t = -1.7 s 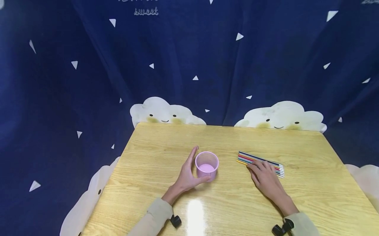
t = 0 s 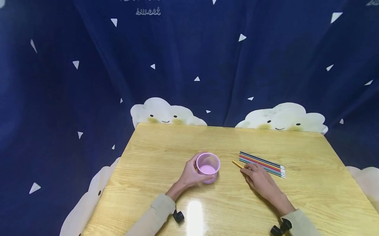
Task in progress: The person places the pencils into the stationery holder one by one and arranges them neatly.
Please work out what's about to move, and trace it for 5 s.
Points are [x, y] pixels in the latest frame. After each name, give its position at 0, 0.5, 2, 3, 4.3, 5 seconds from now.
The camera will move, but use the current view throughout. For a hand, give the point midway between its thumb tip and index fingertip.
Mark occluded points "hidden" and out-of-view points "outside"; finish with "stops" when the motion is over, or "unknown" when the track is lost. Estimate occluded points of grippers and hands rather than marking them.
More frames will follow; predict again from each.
yellow pencil: [252, 174] [244, 172] [224, 150] [210, 157] stops
right hand: [244, 172] [240, 168] [223, 147] [210, 154] [211, 153] [227, 156]

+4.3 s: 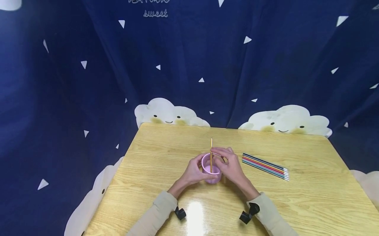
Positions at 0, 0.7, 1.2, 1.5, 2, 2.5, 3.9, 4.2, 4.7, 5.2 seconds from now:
black pencil: [265, 170] [265, 170] [265, 170] [265, 170] [265, 170] [264, 171] [259, 178] [259, 178] [254, 175] [247, 172]
right hand: [215, 154] [230, 157] [245, 166] [252, 169] [254, 171] [252, 173] [250, 173] [249, 173] [248, 170] [243, 165]

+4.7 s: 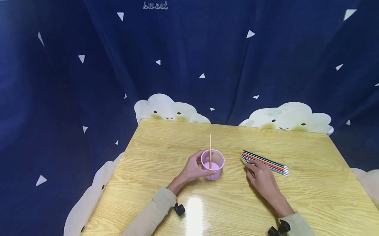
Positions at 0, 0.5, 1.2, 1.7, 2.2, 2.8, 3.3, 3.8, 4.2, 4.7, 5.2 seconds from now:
black pencil: [255, 173] [247, 170] [237, 160] [238, 142] [222, 147] [216, 154] [215, 154] stops
right hand: [248, 168] [243, 162] [236, 155] [238, 140] [223, 142] [216, 149] [215, 148] [215, 148] [214, 148] [225, 151] [241, 160]

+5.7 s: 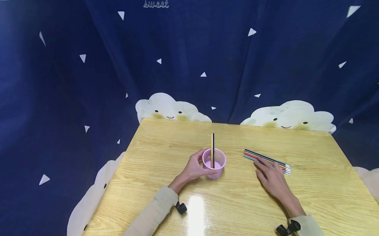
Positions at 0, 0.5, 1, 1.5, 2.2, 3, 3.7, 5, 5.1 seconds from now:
teal pencil: [266, 165] [266, 165] [266, 167] [266, 170] [262, 174] [256, 171] [245, 160] [219, 149] [218, 150]
right hand: [256, 166] [257, 167] [256, 167] [255, 168] [254, 170] [252, 167] [244, 155] [219, 146] [218, 146]

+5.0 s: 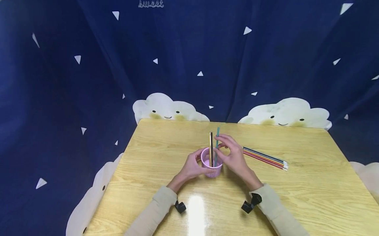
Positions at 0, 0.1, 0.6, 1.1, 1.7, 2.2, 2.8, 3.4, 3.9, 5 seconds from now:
red pencil: [265, 161] [265, 161] [265, 161] [265, 161] [265, 161] [265, 161] [265, 161] [261, 163] [258, 168] [248, 164]
right hand: [217, 145] [216, 145] [215, 145] [216, 146] [227, 146] [242, 153] [250, 160] [248, 162] [248, 163] [243, 156]

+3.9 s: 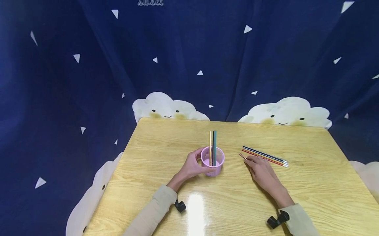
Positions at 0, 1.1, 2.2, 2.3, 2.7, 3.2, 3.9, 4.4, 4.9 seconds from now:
red pencil: [258, 167] [247, 163] [237, 144] [237, 142] [233, 138] [223, 140] [219, 148] [218, 149] [216, 150]
right hand: [248, 162] [243, 155] [239, 136] [239, 135] [235, 132] [225, 135] [220, 141] [218, 143] [217, 145]

